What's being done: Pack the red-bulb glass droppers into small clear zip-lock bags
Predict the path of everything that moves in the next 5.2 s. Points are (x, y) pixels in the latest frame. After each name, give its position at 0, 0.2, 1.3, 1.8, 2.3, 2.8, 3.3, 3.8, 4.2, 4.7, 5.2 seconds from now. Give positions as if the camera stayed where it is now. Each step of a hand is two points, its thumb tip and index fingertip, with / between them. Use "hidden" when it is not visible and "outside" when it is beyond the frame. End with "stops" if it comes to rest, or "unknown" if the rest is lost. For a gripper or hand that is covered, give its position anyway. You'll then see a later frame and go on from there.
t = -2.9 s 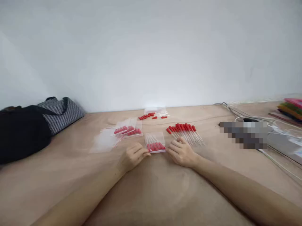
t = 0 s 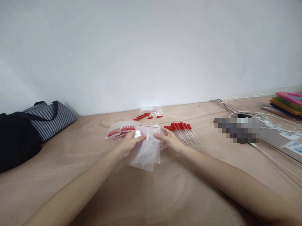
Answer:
stack of empty clear zip-lock bags: (147, 146) (155, 140) (146, 128) stops
single clear zip-lock bag: hidden hidden hidden (148, 139) (139, 161) (137, 162) (137, 163) (138, 164) (137, 163) (137, 162) (151, 159)
red-bulb glass dropper: (168, 137) (168, 137) (168, 137) (168, 137) (168, 137) (166, 135) (155, 140) (154, 140) (171, 146) (167, 150) (163, 159)
left hand: (147, 134)/(145, 133) (148, 135)/(146, 131) (143, 151)/(143, 145) (137, 140)/(135, 134) (143, 152)/(143, 143) (157, 178)/(153, 146) (157, 179)/(153, 147) (157, 179)/(153, 147) (157, 178)/(153, 146) (158, 178)/(153, 146) (172, 174)/(167, 146)
right hand: (154, 137)/(155, 130) (158, 134)/(160, 127) (155, 116)/(155, 112) (155, 125)/(154, 124) (170, 144)/(169, 143) (165, 133)/(166, 131) (163, 136)/(159, 134) (160, 133)/(159, 135) (181, 142)/(180, 145) (177, 148)/(176, 150) (171, 158)/(168, 157)

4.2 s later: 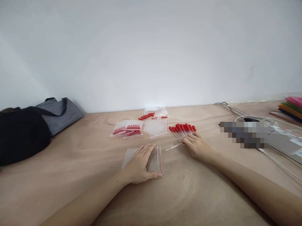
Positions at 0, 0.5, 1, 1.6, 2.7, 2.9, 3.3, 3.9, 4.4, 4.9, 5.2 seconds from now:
single clear zip-lock bag: (142, 161) (142, 160) (155, 158) (156, 158) (156, 161) (158, 160) (157, 160) (156, 159) (158, 158) stops
red-bulb glass dropper: (176, 146) (171, 150) (168, 159) (168, 158) (159, 164) stops
left hand: (161, 177)/(157, 146) (162, 177)/(157, 146) (176, 174)/(171, 146) (154, 170)/(155, 152) (158, 170)/(159, 151) (158, 170)/(158, 151) stops
right hand: (186, 143)/(185, 146) (181, 148)/(180, 150) (176, 158)/(172, 157) (177, 157)/(174, 157) (171, 165)/(176, 159) (172, 163)/(175, 157) (169, 165)/(174, 158) (168, 160)/(173, 156) (182, 131)/(183, 130) (177, 125)/(180, 125) (184, 117)/(186, 118)

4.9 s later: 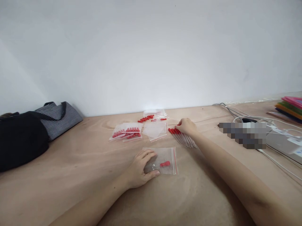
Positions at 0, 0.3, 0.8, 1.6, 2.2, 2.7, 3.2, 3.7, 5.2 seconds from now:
red-bulb glass dropper: (183, 134) (184, 129) (185, 146) (162, 161) (157, 162) stops
red-bulb glass dropper: hidden hidden hidden hidden hidden (188, 135) (184, 133) (183, 147) (156, 159)
right hand: (177, 127)/(179, 126) (184, 118)/(185, 119) (193, 135)/(195, 136) (171, 158)/(170, 158) (169, 160)/(171, 164) (183, 133)/(186, 132) (183, 124)/(182, 121) (187, 138)/(190, 136) (167, 156)/(169, 155)

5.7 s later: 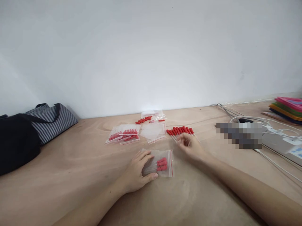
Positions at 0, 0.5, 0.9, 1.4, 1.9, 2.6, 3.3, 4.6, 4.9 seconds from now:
red-bulb glass dropper: hidden (189, 136) (187, 141) (172, 150) (156, 158) (154, 161) stops
right hand: (177, 143)/(177, 142) (181, 129)/(184, 129) (189, 126)/(192, 130) (182, 142)/(184, 145) (168, 152)/(164, 152) (171, 159)/(165, 160) (172, 158)/(165, 160) unknown

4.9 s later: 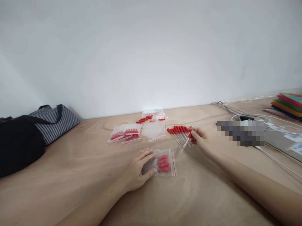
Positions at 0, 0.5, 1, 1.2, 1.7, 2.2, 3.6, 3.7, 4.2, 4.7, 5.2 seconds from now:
single clear zip-lock bag: (158, 162) (157, 162) (157, 161) (158, 161) (157, 160) (158, 162) (151, 156) (152, 157) (152, 157) (151, 154) (152, 152)
red-bulb glass dropper: (186, 143) (174, 149) (158, 155) (157, 156) (154, 156) (154, 156) hidden hidden hidden hidden hidden
left hand: (155, 169)/(157, 155) (155, 169)/(157, 155) (155, 168)/(157, 154) (155, 169)/(157, 154) (155, 167)/(154, 152) (155, 168)/(155, 152) (150, 168)/(152, 168) (150, 169)/(150, 169) (150, 178)/(150, 173) (141, 170)/(149, 169) (142, 165)/(148, 165)
right hand: (191, 129)/(189, 129) (183, 143)/(186, 144) (168, 151)/(171, 151) (166, 155)/(169, 154) (164, 151)/(166, 148) (162, 153)/(161, 150) (168, 169)/(165, 162) (167, 166)/(164, 163) (167, 162)/(165, 163) (163, 164)/(162, 164) (167, 157)/(168, 161)

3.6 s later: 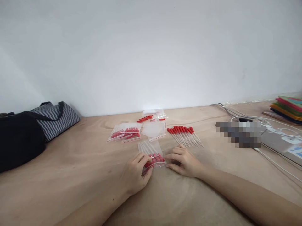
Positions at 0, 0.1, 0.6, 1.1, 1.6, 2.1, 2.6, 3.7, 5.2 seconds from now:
single clear zip-lock bag: (151, 154) (152, 155) (152, 156) (151, 152) (153, 150) (155, 150) (157, 150) (154, 154) (111, 157)
left hand: (150, 166)/(152, 166) (150, 167)/(150, 167) (150, 175)/(150, 171) (141, 168)/(149, 167) (142, 163)/(148, 163) (145, 162)/(150, 161) (152, 160)/(156, 161) (152, 161)/(152, 156) (157, 134)/(156, 130)
right hand: (168, 167)/(165, 161) (166, 165)/(164, 162) (167, 161)/(165, 161) (163, 163)/(162, 162) (167, 156)/(168, 159) (165, 159)/(168, 161) (165, 161)/(167, 162) (168, 160)/(169, 163) (168, 160)/(166, 159)

